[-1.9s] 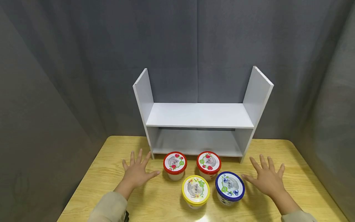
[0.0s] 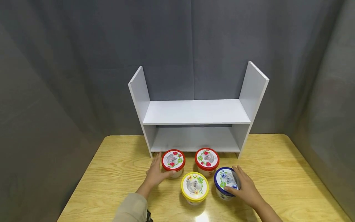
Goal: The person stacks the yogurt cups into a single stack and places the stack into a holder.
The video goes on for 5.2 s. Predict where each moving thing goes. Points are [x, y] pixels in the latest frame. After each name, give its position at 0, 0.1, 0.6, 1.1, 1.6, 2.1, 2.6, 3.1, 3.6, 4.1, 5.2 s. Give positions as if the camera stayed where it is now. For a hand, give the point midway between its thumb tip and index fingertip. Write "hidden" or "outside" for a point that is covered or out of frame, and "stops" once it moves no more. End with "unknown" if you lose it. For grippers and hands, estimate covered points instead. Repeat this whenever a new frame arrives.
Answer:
yogurt cup with blue lid: [226, 184] [226, 184] [227, 184] [227, 183] [228, 183] [229, 183] [230, 179] [228, 171] [220, 163] [208, 160] [187, 153]
right hand: [226, 173] [226, 173] [227, 176] [228, 180] [228, 179] [231, 177] [231, 174] [230, 167] [222, 160] [211, 156] [190, 148]

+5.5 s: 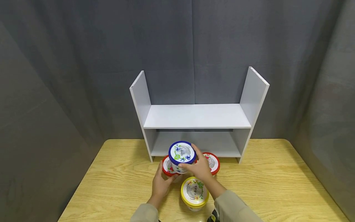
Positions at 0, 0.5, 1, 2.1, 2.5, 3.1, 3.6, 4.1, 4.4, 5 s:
yogurt cup with blue lid: [183, 157] [177, 156] [174, 157] stops
right hand: [186, 151] [181, 150] [178, 151] [177, 150] [181, 150] [192, 153] [203, 156] [209, 158] [210, 160] [210, 162]

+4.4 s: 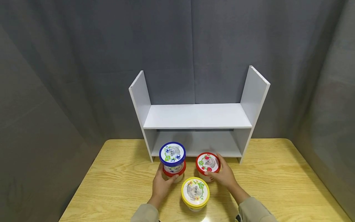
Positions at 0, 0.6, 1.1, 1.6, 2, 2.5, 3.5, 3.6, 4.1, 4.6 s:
yogurt cup with red lid: [208, 166] [208, 166] [208, 166] [208, 166] [208, 166] [208, 162] [201, 152] [201, 151] [195, 144] [185, 143]
right hand: [210, 160] [211, 162] [210, 163] [209, 162] [210, 162] [210, 158] [206, 148] [205, 146] [201, 140] [191, 139]

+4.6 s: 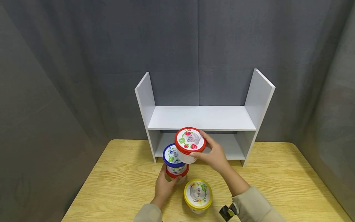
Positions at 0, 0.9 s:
yogurt cup with red lid: [190, 144] [176, 145]
right hand: [195, 140] [181, 138]

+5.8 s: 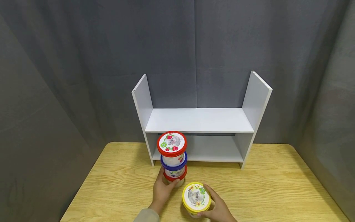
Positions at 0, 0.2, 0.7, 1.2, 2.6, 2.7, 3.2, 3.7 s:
yogurt cup with yellow lid: [196, 200] [197, 199] [198, 189] [201, 175] [199, 158] [199, 155] [196, 146] [190, 139]
right hand: [199, 193] [199, 192] [202, 182] [205, 170] [203, 152] [203, 150] [202, 141] [196, 135]

